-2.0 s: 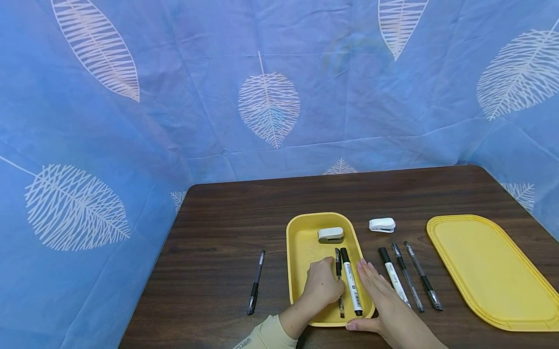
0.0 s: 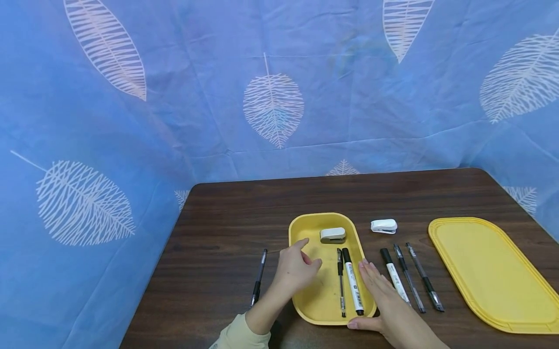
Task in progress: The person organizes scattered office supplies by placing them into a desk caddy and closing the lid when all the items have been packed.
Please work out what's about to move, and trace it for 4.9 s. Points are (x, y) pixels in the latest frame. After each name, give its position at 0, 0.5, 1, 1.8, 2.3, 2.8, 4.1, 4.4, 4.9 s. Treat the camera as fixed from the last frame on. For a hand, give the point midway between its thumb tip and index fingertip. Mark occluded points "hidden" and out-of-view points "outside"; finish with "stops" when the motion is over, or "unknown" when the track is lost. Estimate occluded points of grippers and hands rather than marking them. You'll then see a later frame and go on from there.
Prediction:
left hand: (321, 249) (309, 243) (294, 234) (266, 230) (254, 238) (254, 244) (261, 260) (261, 261) (263, 265)

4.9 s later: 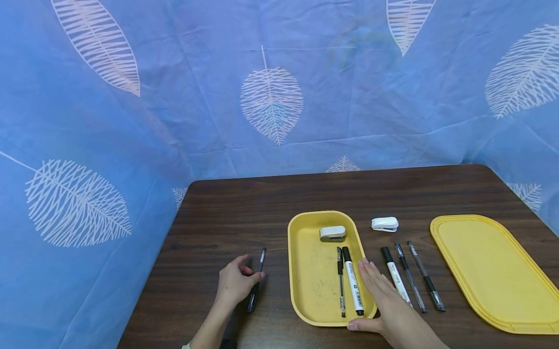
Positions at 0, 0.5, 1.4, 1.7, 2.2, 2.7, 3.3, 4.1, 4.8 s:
clear pen with black grip: (257, 280) (257, 280) (257, 280) (257, 280) (256, 280) (255, 278) (256, 270) (261, 266) (277, 260)
left hand: (261, 265) (261, 268) (262, 271) (261, 272) (262, 273) (262, 272) (261, 262) (267, 256) (282, 250)

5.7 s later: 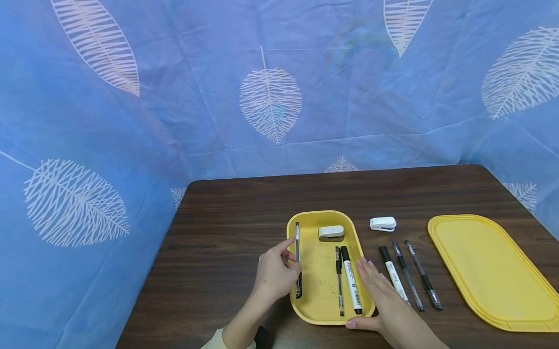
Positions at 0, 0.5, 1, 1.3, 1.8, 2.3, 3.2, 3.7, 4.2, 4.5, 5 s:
clear pen with black grip: (298, 260) (309, 263) (315, 269) (318, 271) (324, 274) (328, 276) (331, 279) stops
left hand: (303, 250) (314, 254) (320, 258) (323, 260) (328, 262) (332, 263) (336, 269) (338, 272) stops

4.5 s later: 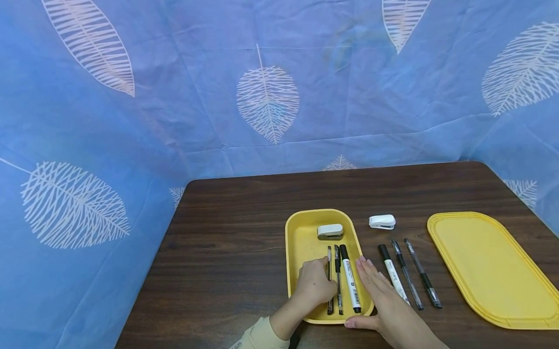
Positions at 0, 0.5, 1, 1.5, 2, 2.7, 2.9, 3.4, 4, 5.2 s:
left hand: (335, 271) (336, 272) (334, 271) (333, 270) (333, 269) (334, 269) (335, 269) (335, 268) (336, 268) (330, 248)

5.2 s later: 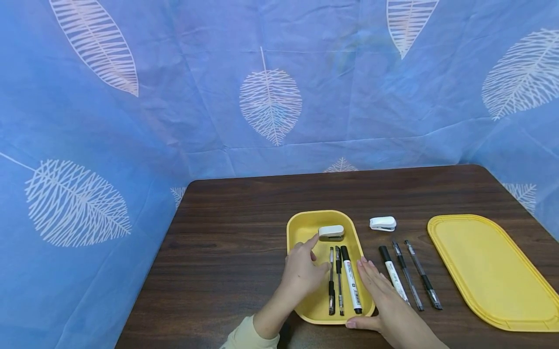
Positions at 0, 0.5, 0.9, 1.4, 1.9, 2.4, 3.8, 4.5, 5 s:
left hand: (331, 249) (327, 239) (315, 236) (299, 238) (298, 260) (305, 281) (309, 289) stops
right hand: (356, 291) (355, 290) (355, 290) (355, 290) (355, 290) (356, 289) (356, 289) (360, 283) (367, 255)

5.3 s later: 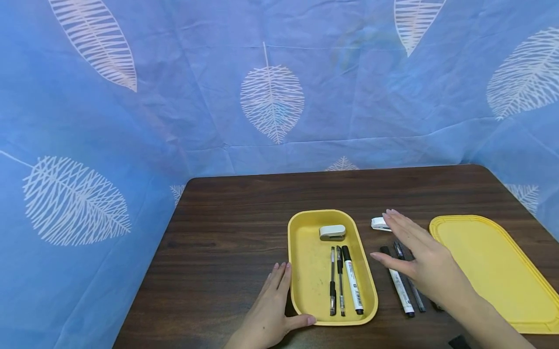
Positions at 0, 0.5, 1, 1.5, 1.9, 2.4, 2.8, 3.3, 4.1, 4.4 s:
right hand: (388, 238) (416, 216) (423, 192) (408, 200) (404, 206) (403, 214) (399, 218) (395, 221) stops

